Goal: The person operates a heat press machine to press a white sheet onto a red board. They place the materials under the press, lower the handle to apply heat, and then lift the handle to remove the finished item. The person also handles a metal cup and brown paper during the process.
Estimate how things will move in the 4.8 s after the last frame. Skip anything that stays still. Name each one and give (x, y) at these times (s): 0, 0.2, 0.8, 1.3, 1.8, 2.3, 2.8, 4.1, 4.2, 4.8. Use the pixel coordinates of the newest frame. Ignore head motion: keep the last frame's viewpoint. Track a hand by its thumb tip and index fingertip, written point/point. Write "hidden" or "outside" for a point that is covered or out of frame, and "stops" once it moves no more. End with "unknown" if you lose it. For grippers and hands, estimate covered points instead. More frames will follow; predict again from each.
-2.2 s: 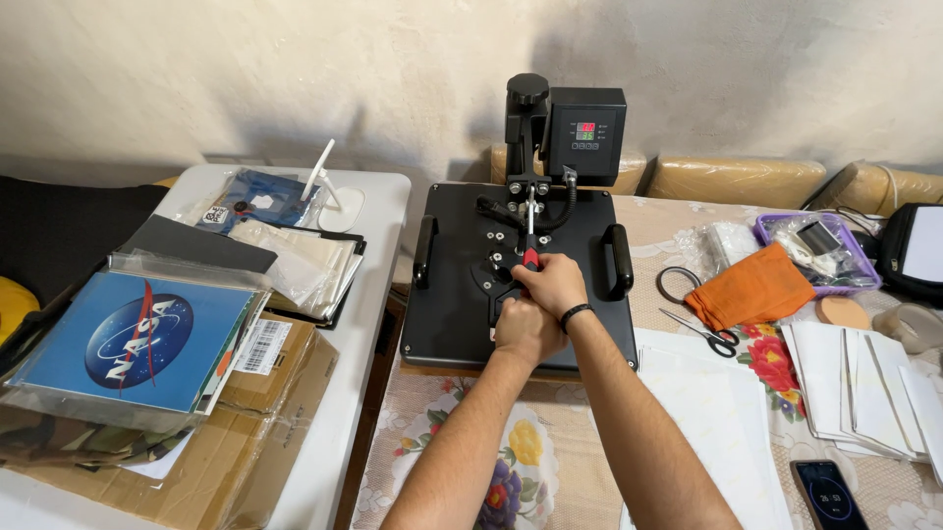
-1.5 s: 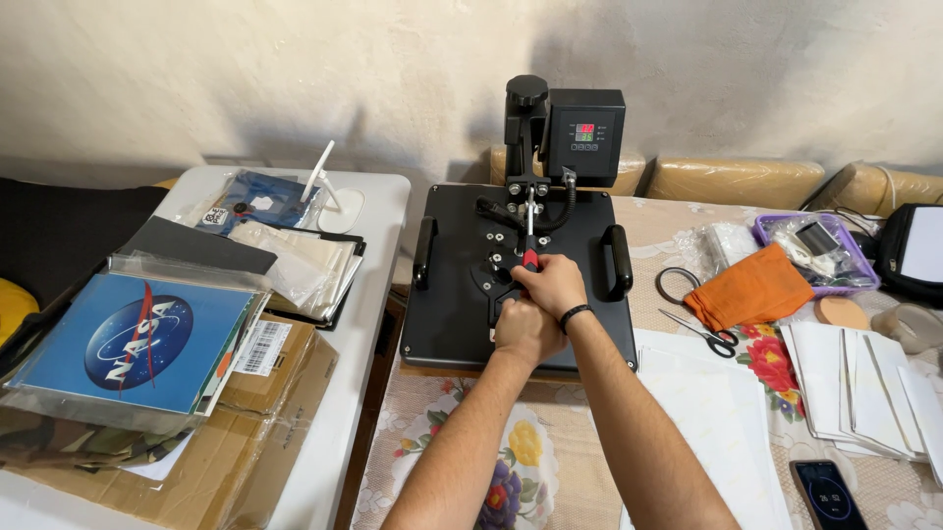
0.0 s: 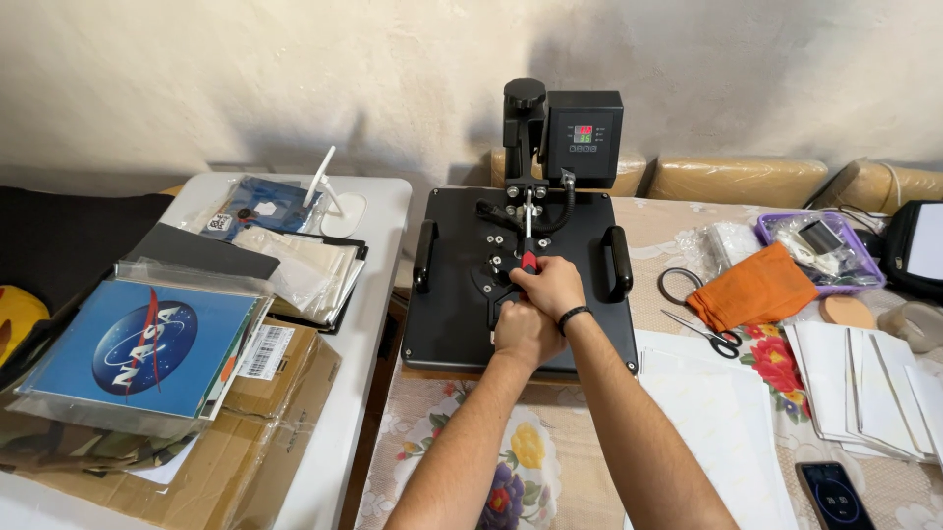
black swing-away heat press: (520, 264) (522, 265) (520, 270) (517, 274) (529, 285) (540, 270) (538, 208) (527, 229) (525, 232) (521, 250)
left hand: (552, 322)/(546, 334) (551, 320)/(545, 334) (552, 320)/(546, 335) (561, 313)/(552, 326) (559, 310)/(559, 309) (557, 324)/(532, 279) (564, 304)/(538, 276) (569, 40)/(535, 59) (564, 42)/(532, 61) (490, 56)/(483, 42)
right hand: (515, 277)/(525, 286) (514, 275)/(525, 285) (509, 273)/(524, 283) (507, 266)/(525, 273) (601, 312)/(598, 301) (626, 458)/(620, 458) (611, 327)/(623, 301) (616, 287)/(635, 256) stops

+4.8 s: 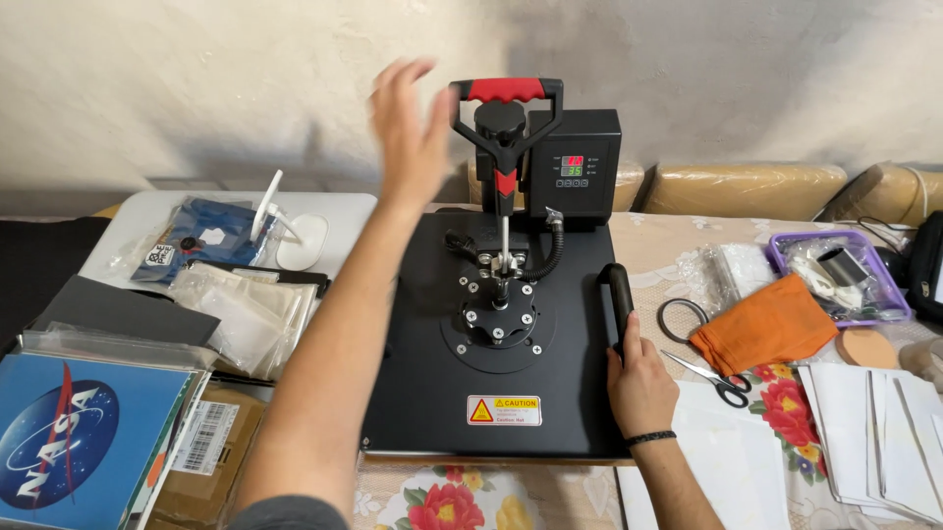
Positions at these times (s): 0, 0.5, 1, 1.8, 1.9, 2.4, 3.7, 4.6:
black swing-away heat press: (500, 315) (498, 316) (544, 315) (622, 244) (628, 237) (635, 215) (631, 234) (631, 234)
brown paper sheet: (498, 462) (498, 462) (498, 462) (498, 462) (498, 462) (498, 462) (488, 354) outside
left hand: (444, 98)/(436, 74) (357, 312)/(389, 271) (416, 350)/(427, 298) (588, 333)/(562, 293) (606, 322)/(576, 287) (614, 282)/(609, 262) (364, 458)/(369, 449) outside
right hand: (611, 352)/(635, 316) (613, 355)/(635, 314) (657, 313)/(673, 272) (712, 446)/(719, 430) (695, 463)/(698, 449) (617, 488)/(624, 482) (632, 435)/(632, 432) outside

